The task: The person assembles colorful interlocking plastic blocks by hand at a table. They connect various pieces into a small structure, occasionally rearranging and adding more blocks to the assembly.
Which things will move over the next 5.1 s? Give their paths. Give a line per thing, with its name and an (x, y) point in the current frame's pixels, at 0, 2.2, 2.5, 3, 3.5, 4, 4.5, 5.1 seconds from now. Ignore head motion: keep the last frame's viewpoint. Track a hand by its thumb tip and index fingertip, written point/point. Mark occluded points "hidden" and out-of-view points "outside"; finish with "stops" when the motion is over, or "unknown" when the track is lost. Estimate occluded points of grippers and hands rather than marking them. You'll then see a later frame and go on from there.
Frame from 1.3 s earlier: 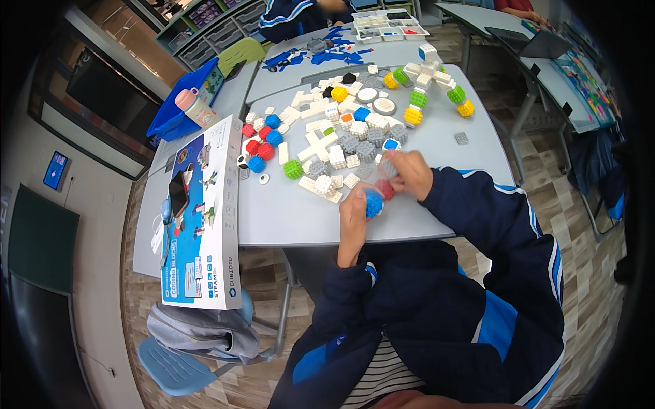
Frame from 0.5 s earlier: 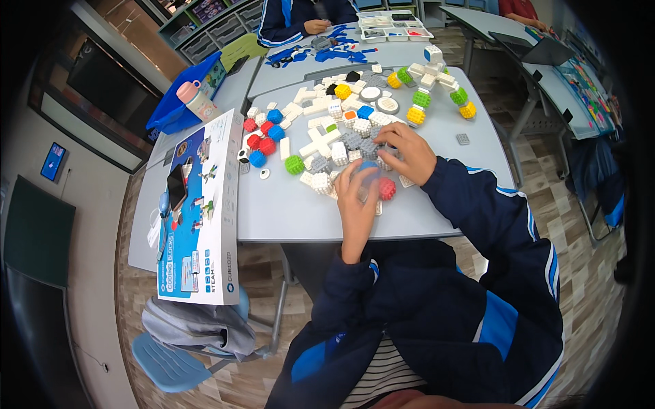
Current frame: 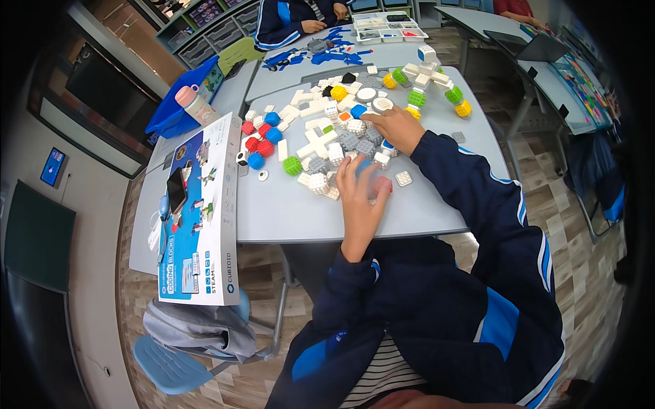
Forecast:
blue studded block: (358, 110) (351, 158) (346, 161) (361, 200) (357, 201) (357, 197) (360, 197) (364, 204)
white studded block: hidden (367, 142) (362, 146) (365, 184) (367, 186) (358, 178) (381, 155) (369, 166)
left hand: (386, 183)/(380, 167) (375, 195)/(330, 154) (364, 181)/(320, 138) (380, 186)/(365, 171) (380, 193)/(373, 180) (378, 185)/(361, 170) (378, 190)/(364, 176) (356, 178)/(369, 186)
right hand: (374, 127)/(368, 120) (374, 130)/(370, 130) (368, 136)/(368, 132) (363, 177)/(374, 169) (369, 160)/(375, 173) (366, 153)/(362, 158) (375, 148)/(373, 166) (358, 171)/(364, 173)

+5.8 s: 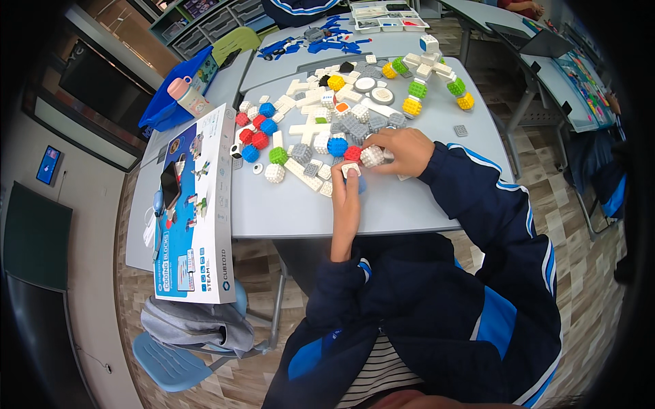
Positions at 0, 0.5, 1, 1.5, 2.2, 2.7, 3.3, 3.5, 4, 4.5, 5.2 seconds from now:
blue studded block: (360, 184) (358, 184) (356, 184) (349, 189) (349, 189) (380, 183) (375, 152) (373, 151) (378, 153) stops
red studded block: (353, 153) (353, 153) (353, 153) (353, 153) (353, 153) (353, 153) (356, 145) (354, 146) (359, 143) (357, 143) (250, 180)
white studded block: (372, 156) (373, 152) (374, 153) (374, 153) (374, 153) (373, 146) (372, 140) (371, 139) (376, 139) stops
left hand: (352, 169)/(355, 165) (373, 175)/(364, 162) (364, 177)/(351, 162) (330, 175)/(307, 162) (355, 178)/(329, 154) (356, 175)/(338, 150) (351, 157)/(354, 110) (356, 157)/(364, 117) (363, 151)/(368, 121) (362, 151)/(371, 117) (261, 183)/(244, 163)
right hand: (374, 169)/(370, 148) (381, 156)/(374, 143) (385, 139)/(387, 132) (376, 154)/(372, 129) (368, 172)/(357, 135) (372, 195)/(348, 169) (370, 169)/(360, 128) (368, 167)/(363, 130) (372, 168)/(370, 130) (375, 168)/(373, 131) (374, 170)/(374, 136)

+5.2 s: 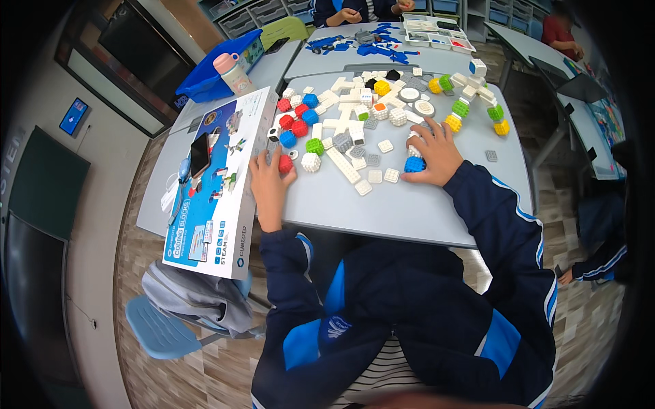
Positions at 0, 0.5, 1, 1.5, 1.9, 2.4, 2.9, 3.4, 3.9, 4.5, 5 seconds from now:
white cross-shaped piece: (343, 124) (343, 124) (343, 124) (343, 124) (343, 124) (343, 124) (350, 108) (335, 106) (337, 105) (319, 193) (290, 181)
blue studded block: (288, 138) (288, 138) (302, 144) stops
left hand: (293, 170)/(279, 147) (273, 140)/(264, 143) (302, 127)/(292, 133) (327, 139)/(322, 128) (344, 173)/(319, 152) (358, 162)/(345, 140) (339, 128)/(340, 120) (327, 117)/(326, 107) (328, 116)/(324, 106) (306, 201)/(303, 190) (281, 192)/(277, 181)

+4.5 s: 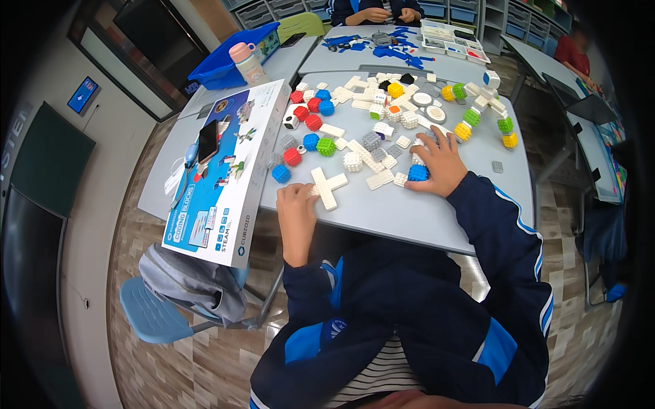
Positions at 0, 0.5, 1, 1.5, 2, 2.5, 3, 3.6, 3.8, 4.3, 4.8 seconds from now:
white studded block: (418, 158) (418, 158) (418, 159) (415, 164) (417, 150) (422, 149) (422, 149) (421, 150) (425, 141) (349, 168) (269, 143)
white cross-shaped piece: (325, 188) (297, 175) (291, 172) stops
left hand: (312, 195)/(310, 184) (287, 184)/(284, 173) (294, 184)/(289, 175) (379, 161)/(375, 143) (370, 187)/(368, 174) (358, 157)/(356, 149) (420, 179)/(419, 160) (420, 182)/(417, 158) (422, 181)/(419, 155) (356, 177)/(339, 158) (275, 150)/(265, 138)
right hand: (409, 186)/(415, 151) (409, 185)/(415, 151) (408, 185)/(414, 151) (407, 192)/(410, 157) (409, 178)/(411, 141) (444, 143)/(450, 135) (449, 184)/(451, 175) (422, 164)/(427, 142) (424, 156)/(433, 139) (417, 167)/(412, 159) (415, 171)/(412, 164)

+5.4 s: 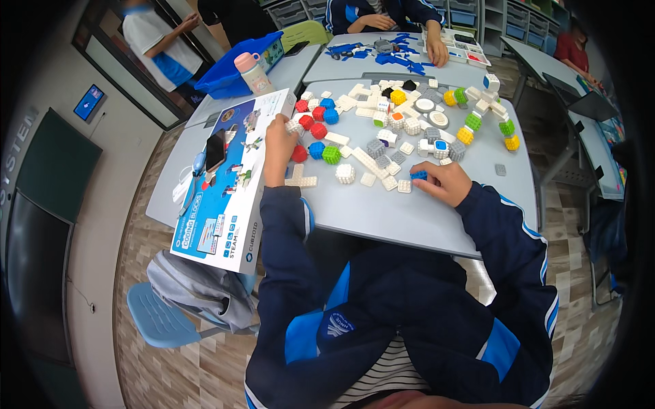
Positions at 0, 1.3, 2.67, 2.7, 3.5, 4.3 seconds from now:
white studded block: (293, 127) (307, 133) stops
gray studded block: (376, 148) (376, 148) (368, 180) (369, 182) (392, 195) (383, 192)
joined gray studded blocks: hidden hidden hidden hidden (433, 123) (412, 143)
left hand: (296, 132)/(287, 122) (342, 136)/(335, 119) (368, 184)/(362, 165) (371, 187)/(365, 167) (397, 201)/(394, 180) (383, 190)/(385, 170)
right hand: (415, 183)/(415, 172) (417, 179)/(417, 163) (453, 151)/(458, 139) (454, 151)/(459, 139) (438, 125)/(430, 111) (418, 154)/(413, 132)

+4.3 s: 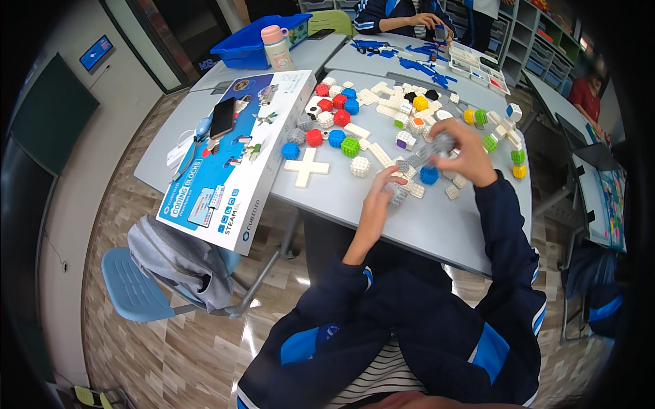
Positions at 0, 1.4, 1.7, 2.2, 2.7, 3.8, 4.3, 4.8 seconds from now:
blue studded block: (429, 175) (429, 175) (429, 175) (429, 175) (429, 175) (429, 175) (441, 181) (417, 165)
left hand: (396, 190)/(400, 171) (376, 115)/(374, 97) (369, 117)/(367, 100) (395, 141)/(390, 121) (405, 186)/(404, 169) (381, 190)/(371, 176) stops
right hand: (436, 163)/(435, 140) (417, 173)/(410, 163) (424, 171)/(420, 161) (445, 185)/(437, 155) (436, 167)/(424, 148) (416, 174)/(410, 160) (441, 191)/(441, 170) (423, 169)/(409, 155)

